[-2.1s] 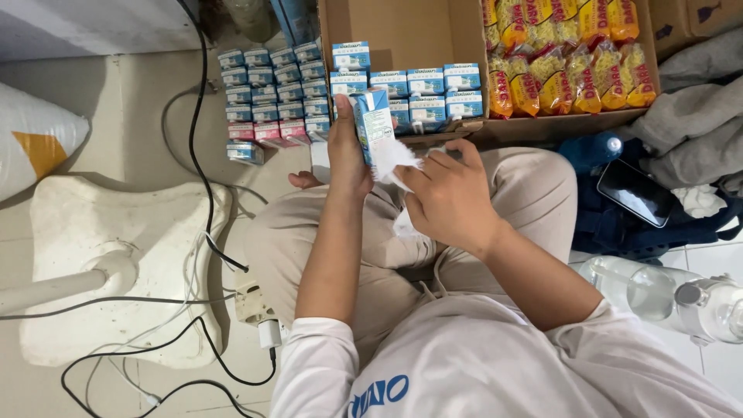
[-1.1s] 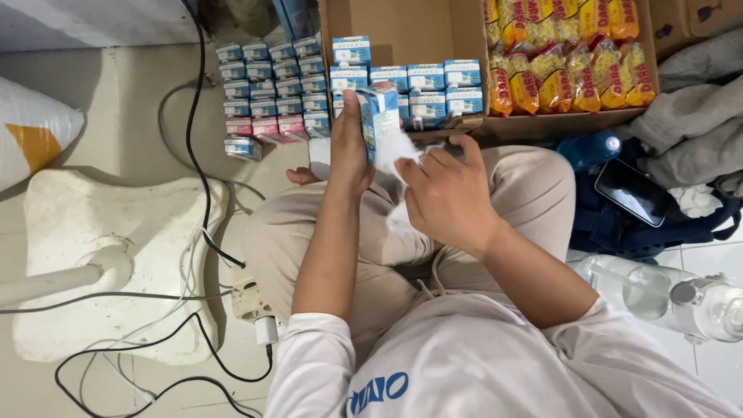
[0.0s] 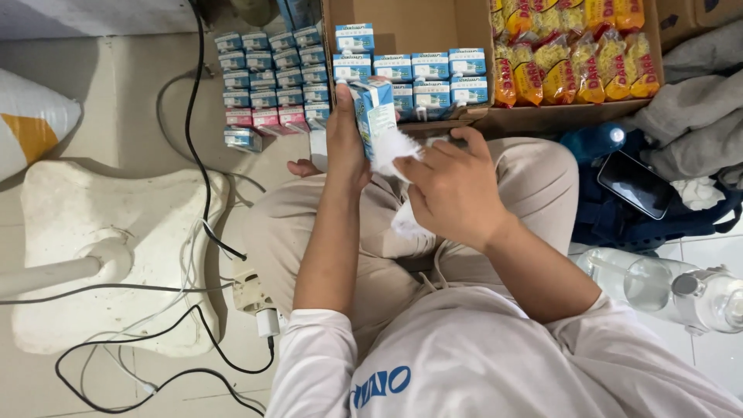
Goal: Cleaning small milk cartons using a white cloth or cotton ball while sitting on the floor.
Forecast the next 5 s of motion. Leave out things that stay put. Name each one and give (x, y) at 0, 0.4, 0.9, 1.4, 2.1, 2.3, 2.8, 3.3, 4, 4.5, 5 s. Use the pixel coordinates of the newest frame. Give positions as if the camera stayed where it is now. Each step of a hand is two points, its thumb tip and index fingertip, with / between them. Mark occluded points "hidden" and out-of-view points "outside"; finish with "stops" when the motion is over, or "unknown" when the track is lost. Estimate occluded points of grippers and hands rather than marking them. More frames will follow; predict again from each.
small blue and white milk carton: (375, 117) (381, 123) (383, 121) (374, 119) (363, 116) (357, 119) (396, 112) (386, 112) (378, 114) stops
fluffy white cloth: (397, 163) (410, 129) (410, 122) (401, 164) (400, 194) (414, 178) (411, 166) (404, 174) (412, 172) (415, 140) (407, 148)
left hand: (334, 78)/(380, 90) (347, 82)/(390, 83) (345, 88)/(381, 84) (331, 87)/(372, 96) (345, 101)/(375, 87) (316, 97)/(375, 86) (368, 103)/(392, 104) (344, 92)/(390, 104) (335, 96)/(382, 89) (341, 95)/(379, 82) (340, 97)/(377, 98)
right hand: (415, 174)/(400, 164) (426, 133)/(413, 130) (428, 127)/(411, 128) (423, 167)/(410, 169) (422, 187)/(406, 190) (431, 179)/(417, 166) (413, 173)/(410, 154) (411, 181)/(405, 172) (423, 173)/(424, 180) (425, 140)/(421, 144) (419, 153)/(418, 162)

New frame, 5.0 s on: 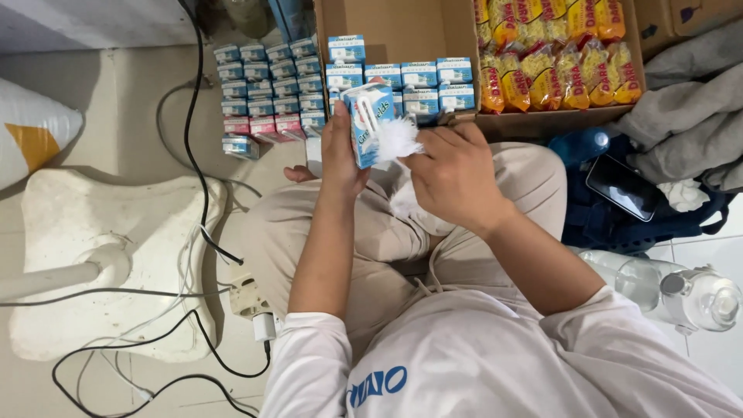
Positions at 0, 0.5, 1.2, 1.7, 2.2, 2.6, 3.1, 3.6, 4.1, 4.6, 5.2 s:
small blue and white milk carton: (371, 123) (368, 122) (371, 122) (354, 124) (367, 111) (363, 115) (373, 132) (379, 133) (380, 126) (378, 130) (384, 133)
fluffy white cloth: (398, 151) (383, 109) (394, 123) (391, 166) (379, 149) (378, 155) (396, 132) (409, 140) (402, 151) (404, 144) (419, 136)
left hand: (332, 104)/(368, 105) (332, 96)/(367, 96) (334, 115)/(366, 100) (334, 114)/(356, 96) (330, 109)/(363, 99) (350, 125)/(346, 141) (354, 141)/(379, 98) (396, 155)/(388, 97) (380, 159)/(386, 96) (401, 170)/(384, 100) (399, 160)/(385, 105)
right hand: (409, 155)/(410, 164) (399, 120)/(386, 118) (407, 135)/(397, 135) (403, 169)/(393, 174) (391, 171)/(383, 162) (393, 178)/(387, 173) (409, 159)/(401, 141) (418, 159)/(411, 133) (417, 165)/(409, 155) (416, 159)/(405, 152) (430, 144)/(425, 129)

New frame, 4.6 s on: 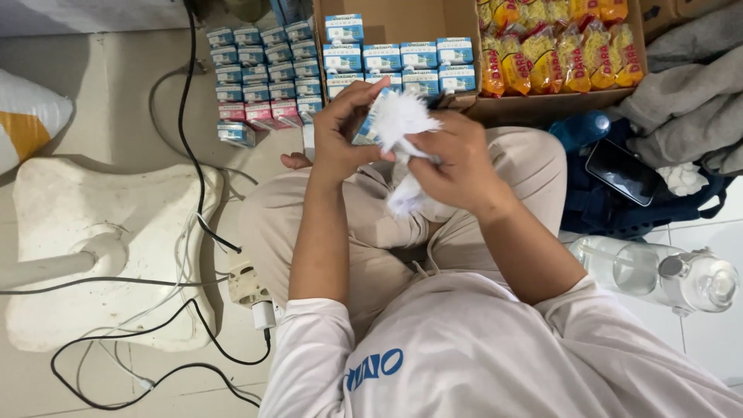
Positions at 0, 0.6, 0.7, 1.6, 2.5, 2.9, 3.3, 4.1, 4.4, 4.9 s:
small blue and white milk carton: (377, 118) (383, 122) (382, 124) (373, 123) (364, 113) (368, 114) (351, 112) (351, 111) (350, 118) (373, 120)
fluffy white cloth: (404, 134) (419, 126) (428, 126) (413, 106) (389, 125) (385, 123) (378, 158) (378, 150) (406, 153) (401, 102)
left hand: (399, 160)/(384, 88) (398, 150)/(385, 93) (382, 139)/(378, 93) (345, 88)/(381, 71) (333, 83)/(366, 68) (347, 89)/(367, 71) (311, 85)/(342, 64) (351, 104)/(345, 66) (322, 104)/(360, 74) (356, 104)/(374, 100)
right hand: (416, 149)/(405, 142) (430, 134)/(425, 118) (437, 128)/(433, 106) (426, 133)/(412, 118) (401, 153)/(397, 147) (400, 151)/(389, 140) (404, 174)/(390, 170) (403, 170)/(385, 161) (422, 173)/(414, 160) (369, 175)/(393, 125)

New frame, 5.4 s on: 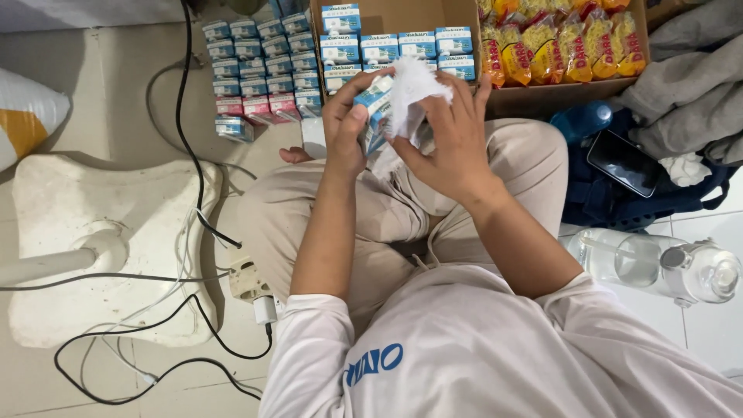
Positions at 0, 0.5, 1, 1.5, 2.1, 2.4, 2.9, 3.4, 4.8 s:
small blue and white milk carton: (375, 111) (374, 112) (378, 109) (369, 110) (346, 92) (341, 100) (346, 98) (349, 97) (361, 109)
fluffy white cloth: (411, 99) (397, 118) (402, 111) (400, 137) (364, 105) (371, 105) (380, 91) (373, 100) (384, 92)
left hand: (362, 113)/(381, 77) (361, 112)/(385, 83) (368, 107)/(378, 81) (354, 108)/(370, 87) (304, 85)/(336, 58) (303, 80)/(333, 71) (305, 77)/(337, 61) (323, 86)/(351, 67) (330, 83)/(366, 67)
right hand: (394, 137)/(415, 108) (405, 138)/(400, 130) (420, 121)/(401, 103) (404, 148)/(392, 125) (339, 179)/(364, 143) (345, 153)/(369, 116) (342, 142)/(368, 101) (343, 159)/(358, 111) (350, 151)/(370, 108)

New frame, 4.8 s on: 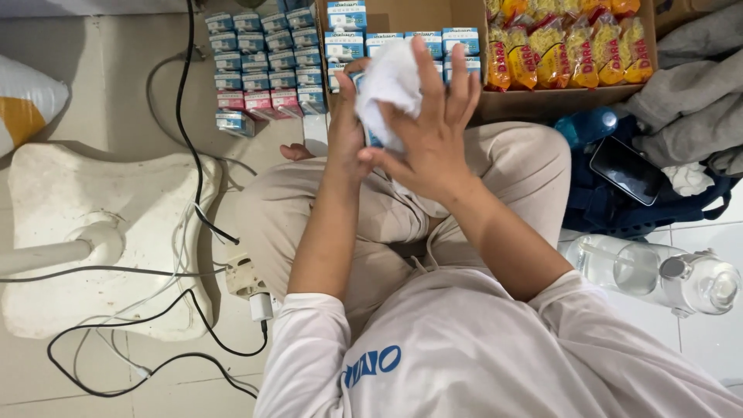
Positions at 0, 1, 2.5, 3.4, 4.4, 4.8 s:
small blue and white milk carton: (366, 107) (371, 122) (377, 96) (378, 96) (378, 101) (381, 92)
fluffy white cloth: (390, 91) (377, 84) (413, 87) (415, 101) (421, 100) (431, 86)
left hand: (336, 81)/(372, 66) (336, 77)/(368, 57) (373, 97)/(375, 67) (371, 96)/(389, 87) (376, 97)/(391, 83) (365, 99)/(367, 53)
right hand: (354, 149)/(375, 107) (354, 160)/(374, 121) (403, 135)/(430, 131) (410, 115)/(420, 113) (421, 118)/(422, 120) (432, 120)/(427, 121)

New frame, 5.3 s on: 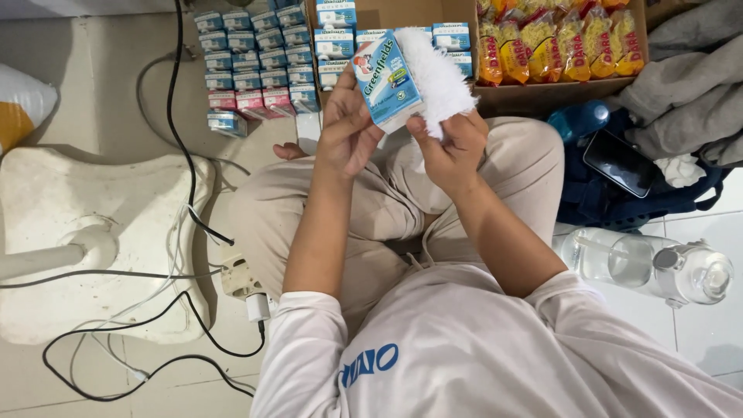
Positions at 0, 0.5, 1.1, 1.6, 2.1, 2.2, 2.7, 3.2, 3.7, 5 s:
small blue and white milk carton: (387, 79) (366, 82) (376, 89) (369, 90) (358, 87) (358, 86) (362, 89) (374, 98) stops
fluffy white cloth: (439, 81) (400, 101) (401, 102) (436, 97) (457, 88) (474, 91) (423, 90) (410, 84) (406, 85) (419, 90)
left hand: (371, 116)/(367, 50) (344, 75)/(367, 43) (356, 82)/(368, 61) (337, 74)/(363, 66) (321, 67)/(357, 48) (321, 67)/(356, 51) (333, 67)/(360, 50) (348, 77)/(354, 59) (356, 76)/(365, 65) (367, 82)/(370, 69)
right hand: (412, 122)/(427, 124) (398, 136)/(401, 122) (385, 132)/(390, 109) (463, 76)/(447, 70) (484, 66)/(479, 79) (514, 66)/(515, 67) (402, 125)/(420, 54) (418, 108)/(408, 81) (421, 101)/(402, 84) (434, 96)/(423, 99)

